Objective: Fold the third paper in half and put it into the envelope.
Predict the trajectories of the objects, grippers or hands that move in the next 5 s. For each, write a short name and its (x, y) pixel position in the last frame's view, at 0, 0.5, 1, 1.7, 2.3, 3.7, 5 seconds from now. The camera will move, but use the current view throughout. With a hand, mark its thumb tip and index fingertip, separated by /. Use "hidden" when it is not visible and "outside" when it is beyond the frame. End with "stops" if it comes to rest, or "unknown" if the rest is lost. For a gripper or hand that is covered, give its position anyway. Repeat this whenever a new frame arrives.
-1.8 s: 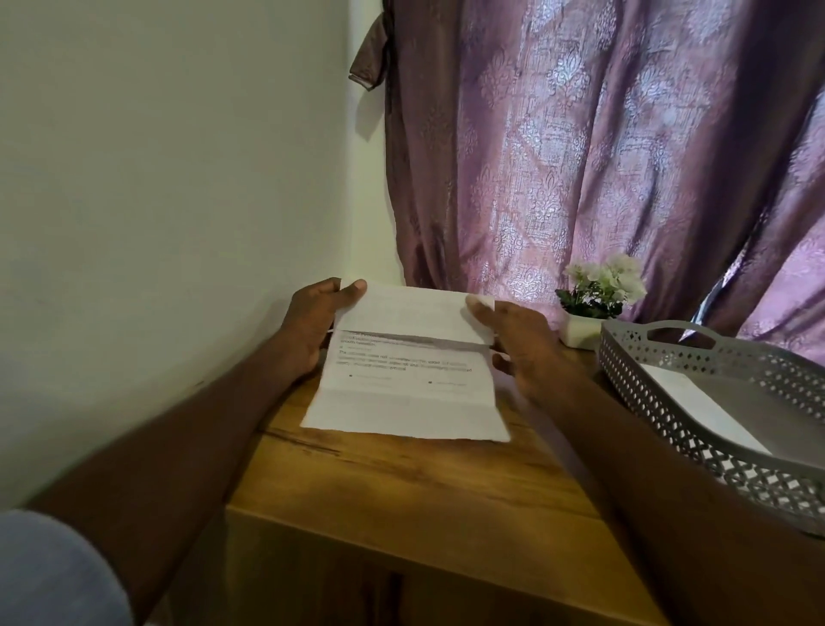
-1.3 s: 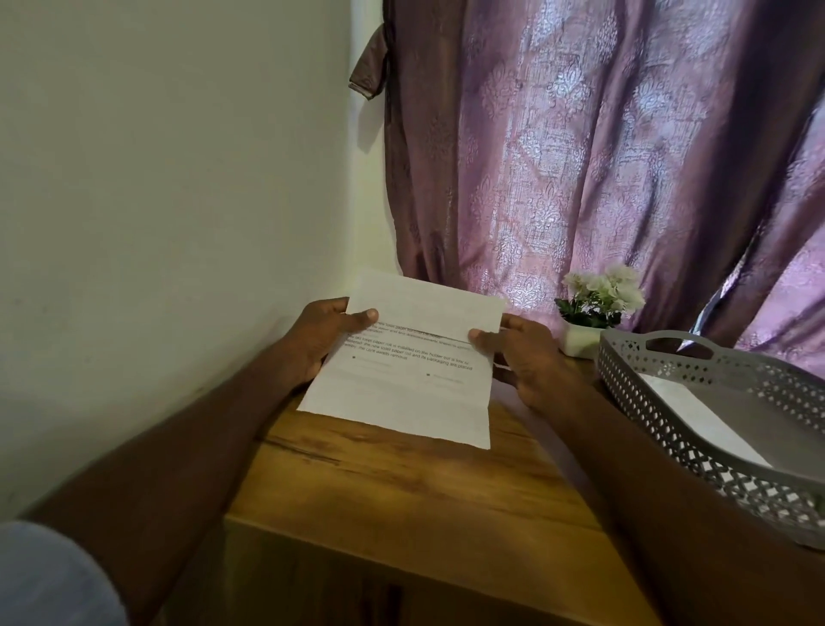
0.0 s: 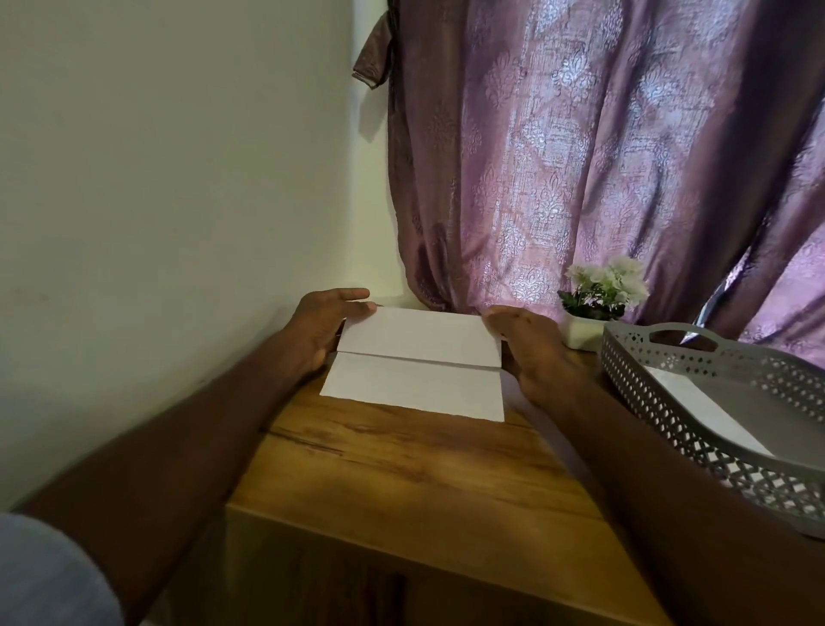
white printed paper sheet: (416, 360) (428, 353) (428, 319) (420, 353) (422, 385) (396, 391) (453, 361)
left hand: (374, 310)/(371, 298) (378, 297)/(375, 303) (373, 320)/(373, 309) (366, 301)/(372, 316) (426, 351)/(420, 324) (385, 377)/(370, 353) (308, 341)/(318, 316)
right hand: (484, 323)/(484, 315) (496, 321)/(497, 308) (476, 337)/(483, 325) (503, 333)/(476, 333) (435, 353)/(429, 345) (394, 368)/(386, 350) (443, 360)/(456, 345)

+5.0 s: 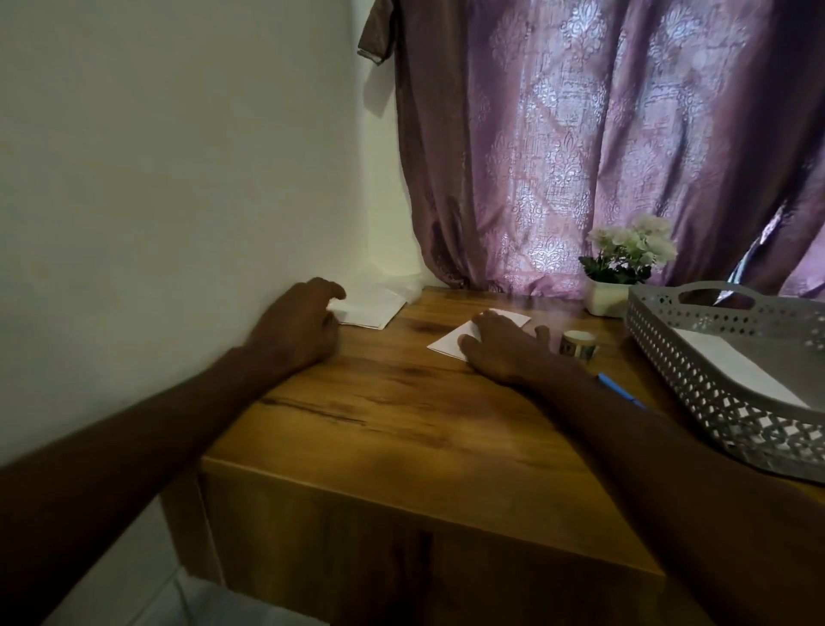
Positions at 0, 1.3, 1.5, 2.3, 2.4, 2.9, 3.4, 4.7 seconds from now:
white printed paper sheet: (472, 333) (480, 342) (480, 342) (480, 342) (480, 342) (480, 342) (463, 330) (483, 279)
white envelope with yellow strip: (370, 305) (347, 309) (348, 316) (435, 326) (432, 337) (389, 361) (361, 364) (366, 376)
left hand: (329, 321)/(337, 296) (329, 314)/(335, 291) (333, 281)/(336, 280) (330, 259)/(332, 272) (341, 239)/(349, 261) (438, 315)/(447, 314) (380, 311)/(393, 289) (399, 295)/(399, 299)
right hand: (462, 333)/(475, 317) (358, 321)/(366, 316) (360, 305)/(359, 305) (526, 255)/(505, 232) (519, 260)/(495, 238) (508, 235)/(466, 249) (464, 343)/(473, 341) (498, 273)/(511, 262)

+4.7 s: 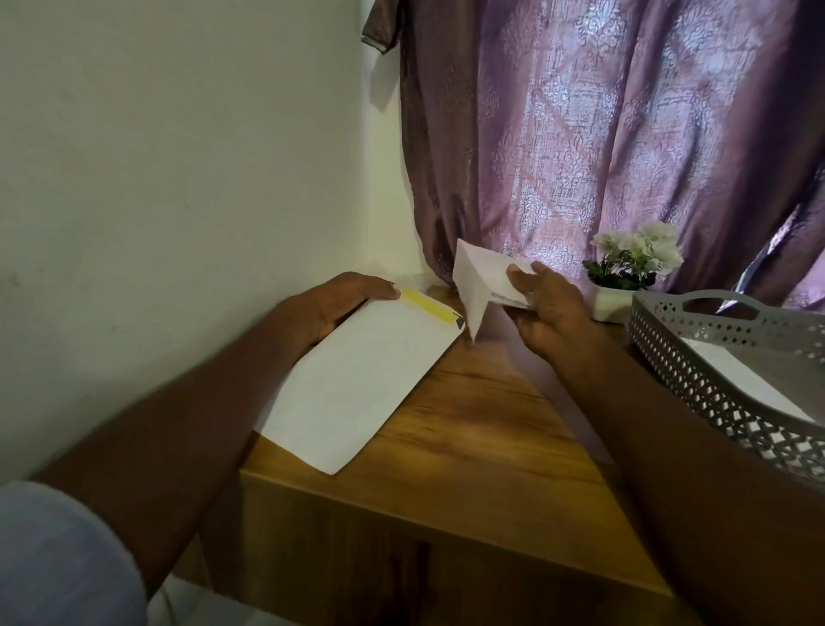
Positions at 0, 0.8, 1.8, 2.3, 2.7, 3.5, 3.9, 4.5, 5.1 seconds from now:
white printed paper sheet: (487, 280) (489, 261) (446, 284) (472, 288) (487, 308) (499, 268) (488, 284) (475, 297) (472, 300)
white envelope with yellow strip: (363, 376) (362, 377) (361, 383) (368, 386) (371, 388) stops
left hand: (400, 294)/(399, 298) (400, 278)/(390, 290) (412, 292)/(414, 291) (420, 307)/(425, 300) (424, 308)/(431, 298) (436, 321)/(431, 300) (439, 325)/(439, 303) (452, 325)/(452, 299) (442, 316)/(446, 294)
right hand: (502, 275)/(515, 264) (499, 262)/(485, 256) (455, 298)/(467, 304) (474, 302)/(480, 303) (483, 308)/(489, 303) (495, 279)/(502, 267) (481, 289)/(490, 281) (464, 289)/(467, 292) (472, 296)/(470, 295)

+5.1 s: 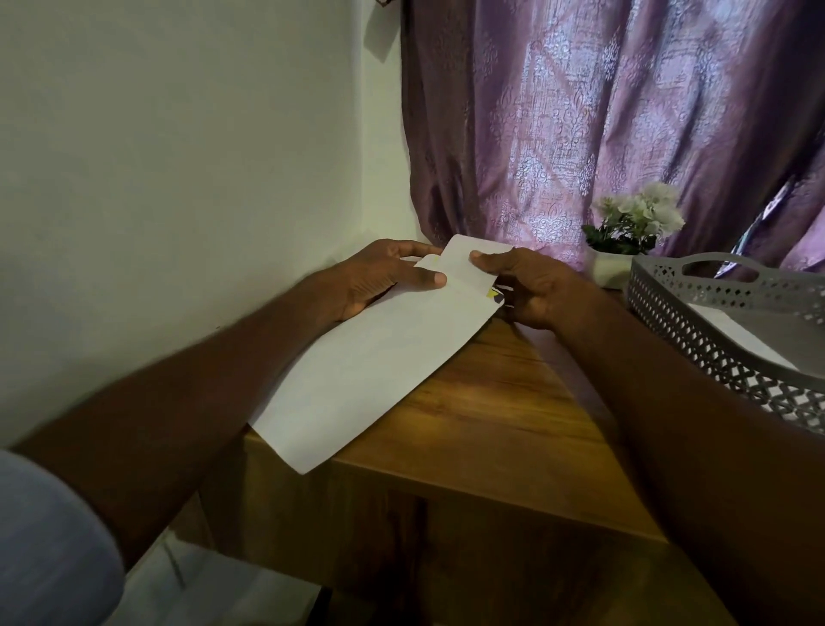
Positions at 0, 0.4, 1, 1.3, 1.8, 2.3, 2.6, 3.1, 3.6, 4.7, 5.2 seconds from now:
white printed paper sheet: (469, 265) (464, 268) (481, 249) (474, 261) (466, 265) (458, 268) (455, 267) (452, 273) (452, 277) hidden hidden
left hand: (439, 282)/(443, 261) (438, 278)/(442, 256) (436, 281)/(439, 259) (438, 279)/(440, 259) (436, 281)/(439, 258) (438, 280)/(436, 257) (435, 279)/(436, 257) (437, 280)/(434, 257) (437, 283)/(438, 260) (423, 268)/(433, 260) (412, 265)/(427, 258)
right hand: (470, 262)/(467, 261) (472, 250)/(471, 263) (478, 268)/(481, 268) (474, 273)/(479, 268) (475, 264)/(477, 267) (472, 273)/(473, 272) (471, 271)/(471, 273) (466, 275)/(465, 278) (461, 288)/(458, 274) (456, 268)/(453, 272) (456, 241)/(451, 273)

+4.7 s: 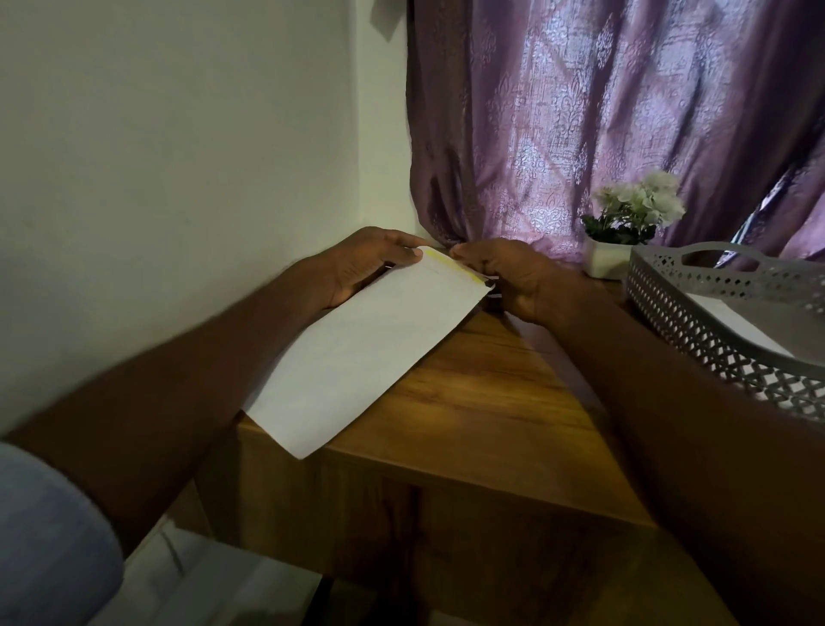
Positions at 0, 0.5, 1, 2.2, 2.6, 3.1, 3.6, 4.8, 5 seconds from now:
white envelope with yellow strip: (367, 346) (367, 347) (367, 349) (369, 350) (368, 349) (367, 347) (363, 353) (470, 352) (460, 354)
left hand: (419, 259)/(430, 251) (408, 256)/(423, 248) (419, 260)/(434, 253) (424, 263)/(438, 255) (424, 261)/(425, 256) (413, 263)/(410, 261) (401, 251)/(414, 266) (409, 250)/(406, 248) (421, 257)/(418, 251)
right hand: (452, 258)/(449, 262) (452, 230)/(447, 263) (454, 222)/(462, 258) (439, 223)/(438, 265) (436, 278)/(448, 275) (453, 297)/(444, 274) (471, 292)/(444, 285) (458, 265)/(456, 263) (450, 264)/(448, 259)

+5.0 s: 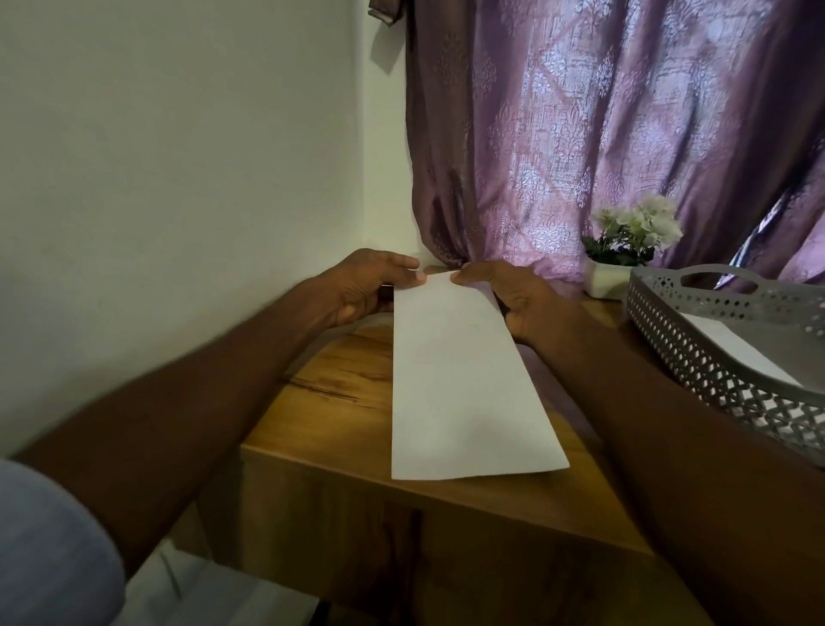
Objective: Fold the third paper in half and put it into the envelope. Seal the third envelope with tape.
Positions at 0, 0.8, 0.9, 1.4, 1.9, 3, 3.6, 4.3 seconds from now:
white envelope with yellow strip: (462, 373) (459, 370) (456, 369) (441, 390) (446, 351) (396, 353) (431, 354) (425, 356)
left hand: (424, 277)/(421, 271) (416, 275)/(414, 262) (406, 274)/(406, 261) (425, 273)/(422, 287) (401, 259)/(392, 273) (288, 348)/(313, 343) (362, 346)/(352, 322) (360, 343)/(361, 320)
right hand: (452, 284)/(450, 279) (458, 285)/(460, 282) (469, 283)/(468, 279) (432, 284)/(434, 282) (439, 283)/(440, 297) (430, 390)/(447, 375) (360, 346)/(376, 332) (479, 354)/(502, 333)

